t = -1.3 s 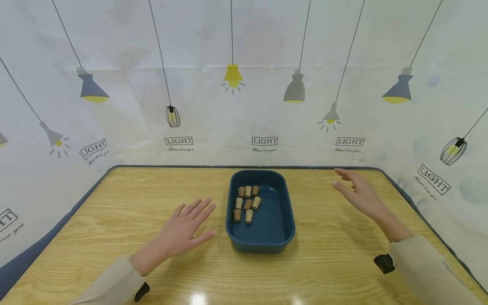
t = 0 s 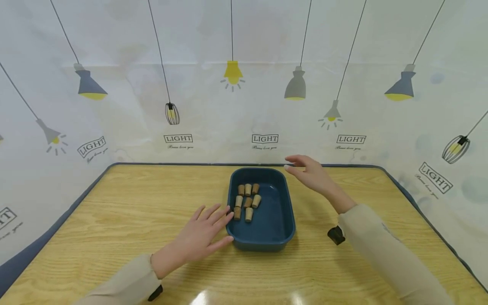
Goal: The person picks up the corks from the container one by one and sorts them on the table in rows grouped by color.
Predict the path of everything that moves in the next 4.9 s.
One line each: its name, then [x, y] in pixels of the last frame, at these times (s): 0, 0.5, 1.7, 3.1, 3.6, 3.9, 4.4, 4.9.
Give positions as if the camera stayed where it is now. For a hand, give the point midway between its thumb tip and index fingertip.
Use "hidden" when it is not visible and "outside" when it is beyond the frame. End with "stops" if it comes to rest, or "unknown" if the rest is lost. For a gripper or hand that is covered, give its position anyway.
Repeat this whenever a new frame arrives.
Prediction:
dark brown cork: [255, 188] [255, 188] [255, 188] [255, 189] [255, 185] [254, 177] [267, 173] [287, 176]
right hand: [284, 162] [265, 159] [255, 181] [254, 186] [256, 182] [254, 176] [265, 171] [284, 175]

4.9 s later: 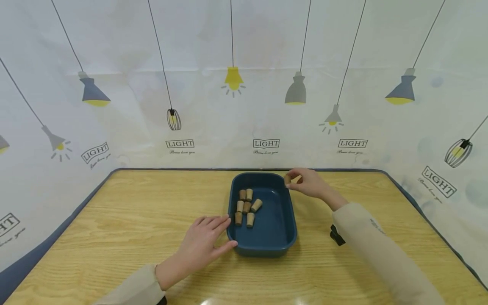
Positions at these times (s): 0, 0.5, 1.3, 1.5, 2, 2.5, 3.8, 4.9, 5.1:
dark brown cork: [287, 180] [303, 191] [309, 198] stops
right hand: [285, 180] [300, 188] [306, 194] [307, 194] [307, 193] [309, 186] [251, 170] [245, 184] [245, 185]

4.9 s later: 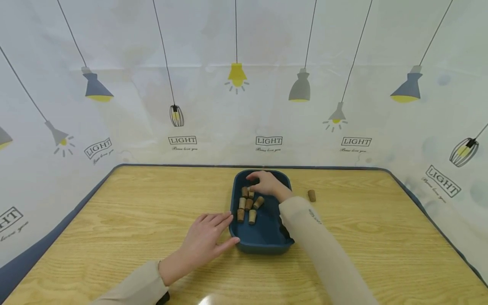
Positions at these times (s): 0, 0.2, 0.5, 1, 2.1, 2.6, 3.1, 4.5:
dark brown cork: [245, 191] [245, 191] [245, 191] [245, 191] [245, 187] [251, 177] [265, 178] [321, 188]
right hand: [248, 182] [248, 182] [249, 185] [244, 188] [244, 184] [250, 176] [263, 176] [316, 185]

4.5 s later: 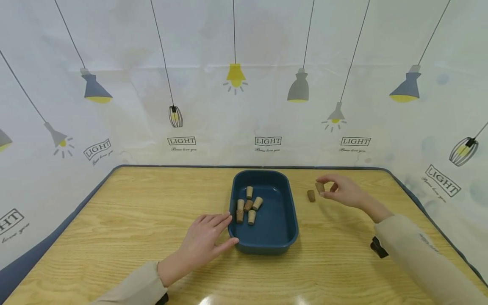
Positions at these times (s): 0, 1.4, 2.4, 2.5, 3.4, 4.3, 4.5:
right hand: [315, 185] [320, 191] [311, 186] [306, 186] [264, 190] [241, 178] [240, 179]

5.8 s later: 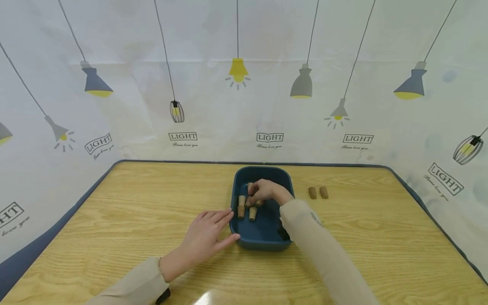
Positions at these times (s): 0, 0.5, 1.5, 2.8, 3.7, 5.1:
dark brown cork: [249, 202] [250, 201] [252, 190] [299, 182] [338, 196] [339, 191]
right hand: [249, 196] [248, 199] [250, 188] [296, 180] [331, 192] [333, 186]

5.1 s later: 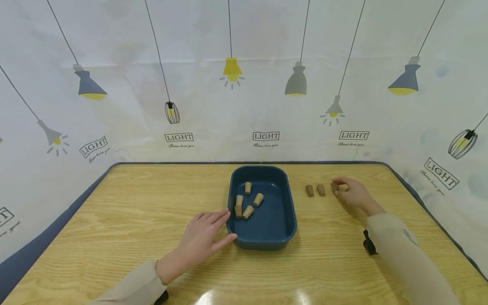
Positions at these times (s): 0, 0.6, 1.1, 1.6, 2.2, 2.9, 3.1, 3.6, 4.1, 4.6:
right hand: [330, 184] [328, 185] [327, 178] [307, 169] [266, 165] [239, 175] [238, 179] [239, 196] [241, 206] [238, 209]

